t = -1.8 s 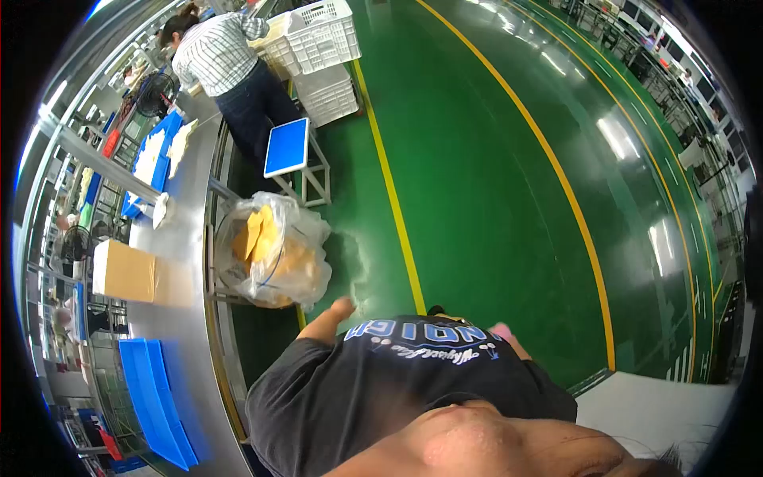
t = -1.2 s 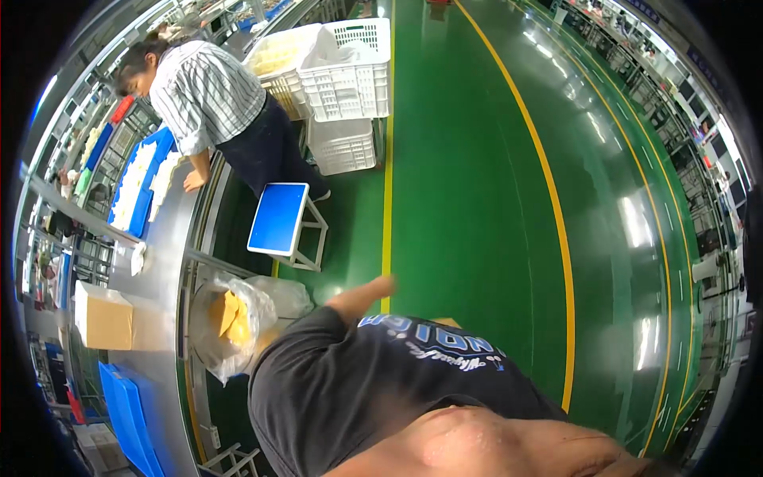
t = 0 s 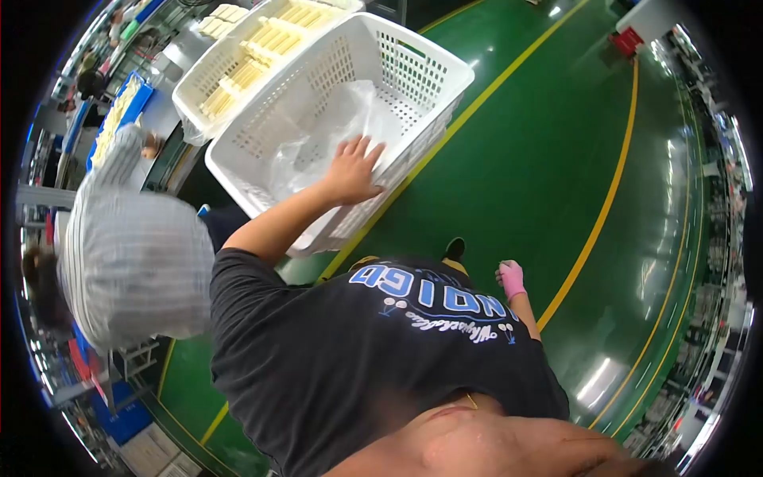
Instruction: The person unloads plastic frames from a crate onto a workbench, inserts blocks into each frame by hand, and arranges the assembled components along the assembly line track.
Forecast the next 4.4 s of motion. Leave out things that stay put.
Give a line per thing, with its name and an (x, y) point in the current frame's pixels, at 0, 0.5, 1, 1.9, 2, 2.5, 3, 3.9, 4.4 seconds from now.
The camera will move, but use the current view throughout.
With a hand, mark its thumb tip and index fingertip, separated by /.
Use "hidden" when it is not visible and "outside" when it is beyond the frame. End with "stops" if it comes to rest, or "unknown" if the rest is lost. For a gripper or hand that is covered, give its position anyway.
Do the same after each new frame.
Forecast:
left hand: (373, 180)/(377, 145) (405, 148)/(389, 131) (404, 47)/(386, 42) (333, 0)/(319, 11) (301, 15)/(293, 28) (279, 36)/(290, 60) (274, 54)/(279, 69) (274, 54)/(280, 65) (275, 73)/(282, 90)
right hand: (500, 264)/(498, 261) (525, 166)/(523, 167) (518, 90)/(520, 92) outside outside (256, 27)/(251, 34) (257, 38)/(255, 44) (262, 37)/(261, 50) (257, 29)/(259, 42)

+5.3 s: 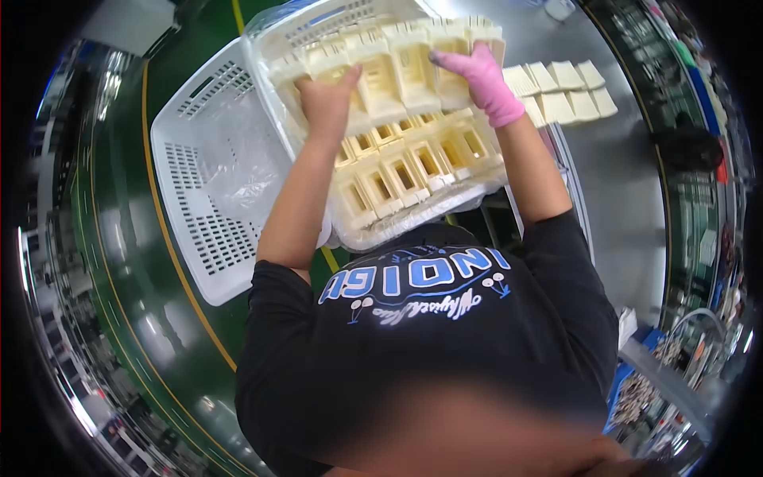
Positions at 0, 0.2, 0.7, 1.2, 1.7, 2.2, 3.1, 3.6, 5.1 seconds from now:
stack of cream plastic frames: (387, 74) (420, 56) (619, 189) (594, 237) (614, 256) stops
cream plastic frame: hidden hidden hidden hidden hidden (625, 285) (615, 291) (614, 292) (588, 330)
cream insert block: hidden hidden hidden hidden hidden hidden (597, 317) (616, 325) hidden
left hand: (359, 69)/(316, 67) (385, 41)/(349, 21) (626, 171)/(612, 135) (611, 223)/(597, 211) (638, 242)/(634, 227) (627, 278)/(622, 275) (625, 296)/(623, 292) (625, 297)/(620, 295) (612, 334)/(608, 331)
right hand: (436, 55)/(446, 49) (485, 56)/(486, 47) (645, 227)/(639, 219) (600, 269)/(607, 252) (612, 275)/(611, 277) (630, 324)/(638, 318) (595, 321)/(604, 318) (622, 327)/(615, 329) (618, 357)/(628, 341)

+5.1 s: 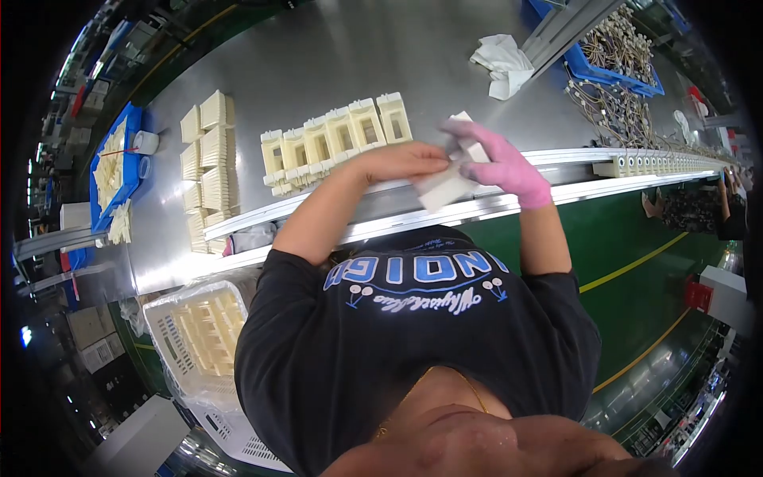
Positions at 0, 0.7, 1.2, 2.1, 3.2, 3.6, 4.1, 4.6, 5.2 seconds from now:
cream plastic frame: (451, 173) (601, 170) stops
cream plastic frame: (395, 119) (389, 91) (407, 117) (413, 121) (584, 169) stops
cream plastic frame: hidden hidden hidden hidden (416, 105) (417, 117) (417, 116) (432, 134) (569, 173)
cream insert block: hidden (459, 127) (424, 127) (415, 125) hidden hidden hidden hidden hidden
cream insert block: hidden hidden hidden hidden (459, 126) (433, 127) (416, 119) (428, 134) hidden
left hand: (441, 157)/(445, 152) (390, 78)/(398, 63) (404, 110)/(406, 114) (410, 114)/(416, 112) (381, 104)/(387, 94) (407, 113)/(408, 114) (401, 111)/(404, 100) (434, 135)/(437, 132) (407, 134)/(414, 132)
right hand: (471, 166)/(454, 129) (467, 132)/(471, 117) (426, 128)/(434, 132) (426, 138)/(418, 105) (460, 129)/(466, 121) (439, 123)/(447, 132) (420, 129)/(429, 100) (452, 125)/(454, 85) (533, 144)/(538, 136)

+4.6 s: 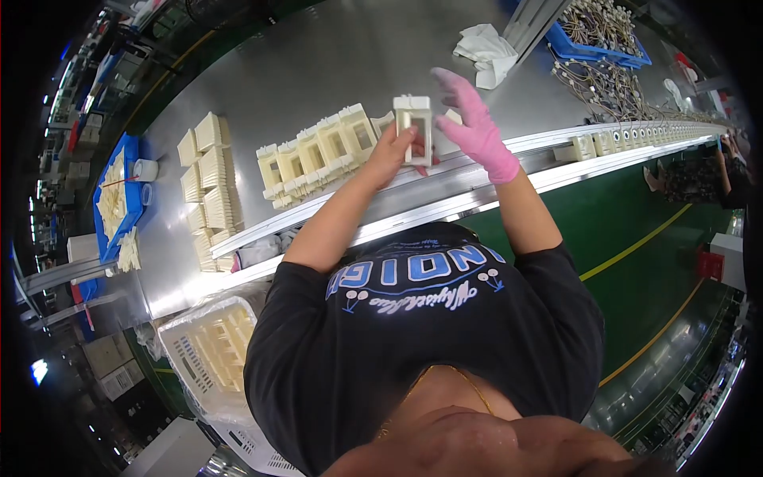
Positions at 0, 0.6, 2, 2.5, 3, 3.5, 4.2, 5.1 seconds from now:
cream plastic frame: (414, 129) (553, 151) (568, 151) stops
cream plastic frame: hidden (394, 143) (392, 109) (402, 120) (538, 155) (549, 155) stops
cream plastic frame: hidden hidden hidden hidden (355, 131) (368, 101) (374, 117) (391, 117)
cream insert block: hidden hidden hidden hidden hidden (444, 122) (420, 118) (395, 119)
left hand: (422, 131)/(425, 128) (398, 134)/(406, 132) (384, 110)/(392, 104) (408, 118)/(413, 115) (358, 118)/(353, 96) (347, 99)/(345, 81) (373, 109)/(375, 111) (394, 116)/(399, 111)
right hand: (437, 119)/(434, 79) (524, 128)/(528, 120) (406, 131)/(411, 100) (430, 119)/(427, 82) (514, 145)/(519, 131) (444, 126)/(446, 116) (424, 112)/(425, 117) (412, 126)/(405, 91)

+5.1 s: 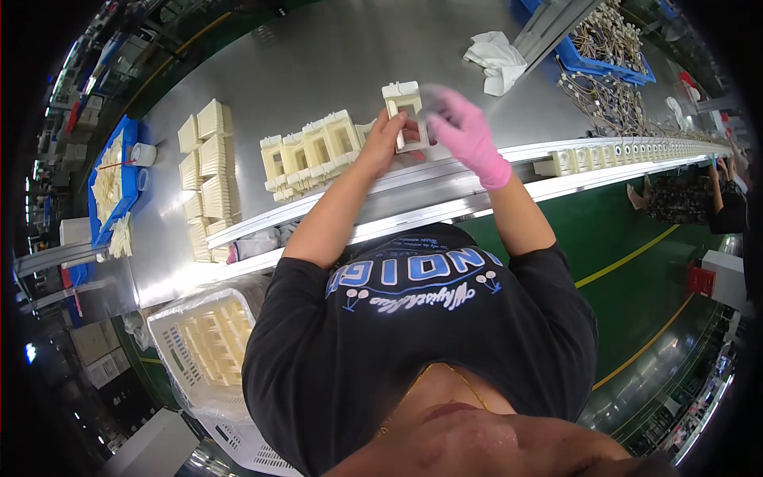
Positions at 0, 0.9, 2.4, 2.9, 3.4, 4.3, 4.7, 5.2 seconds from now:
cream plastic frame: (407, 116) hidden (527, 171) (527, 171) hidden hidden hidden hidden
cream plastic frame: hidden (416, 137) (402, 109) (418, 136) (514, 169) stops
cream plastic frame: hidden hidden hidden hidden (341, 142) (369, 111) (392, 112) (395, 110)
cream insert block: hidden (463, 128) (406, 115) (420, 137) hidden hidden hidden hidden
cream insert block: hidden hidden (460, 133) (460, 133) (460, 133) (424, 122) (408, 119) (393, 113)
left hand: (407, 115)/(412, 110) (400, 127)/(403, 122) (392, 109)/(397, 102) (427, 136)/(430, 135) (341, 131)/(358, 124) (370, 109)/(364, 112) (387, 112)/(392, 106) (383, 113)/(388, 100)
right hand: (428, 126)/(422, 91) (465, 127)/(469, 120) (412, 126)/(417, 99) (443, 128)/(437, 85) (509, 147)/(511, 132) (426, 118)/(431, 115) (406, 118)/(414, 98) (402, 121)/(409, 99)

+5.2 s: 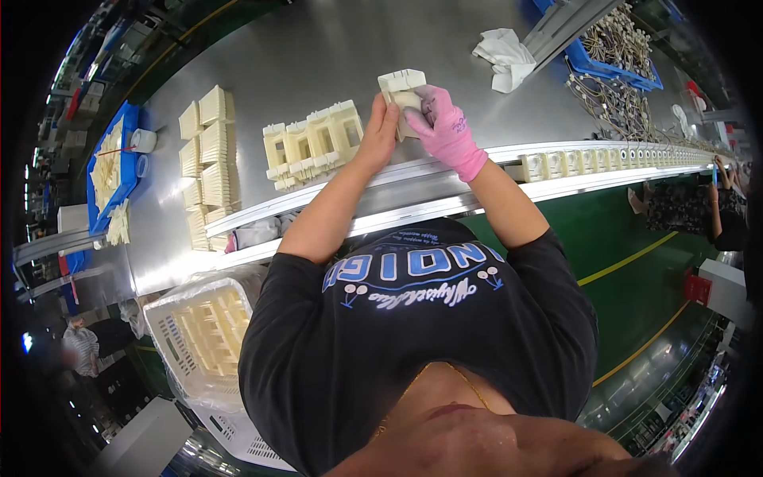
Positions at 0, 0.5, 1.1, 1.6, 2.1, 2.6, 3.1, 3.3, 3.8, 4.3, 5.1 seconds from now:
cream plastic frame: (404, 101) (412, 114) (436, 179) (498, 173) hidden hidden hidden hidden hidden hidden (495, 175)
stack of cream insert blocks: hidden hidden hidden hidden (187, 227) (187, 227) (187, 227) (187, 227) (184, 203) (170, 169) (430, 111)
left hand: (391, 104)/(396, 91) (410, 112)/(413, 103) (437, 174)/(444, 164) (302, 137)/(303, 126) (194, 206)/(190, 181) (209, 254)/(213, 218) (219, 242)/(212, 207) (218, 239)/(212, 205) (205, 241)/(200, 201) (195, 170)/(168, 163) (356, 109)/(353, 94)
right hand: (410, 113)/(419, 91) (422, 130)/(407, 100) (449, 169)/(434, 144) (494, 162)/(491, 135) (402, 147)/(399, 136) (402, 145)/(400, 136) (403, 144)/(403, 136) (403, 143)/(403, 135) (402, 145)/(402, 135) (402, 144)/(402, 131) (431, 99)/(445, 81)

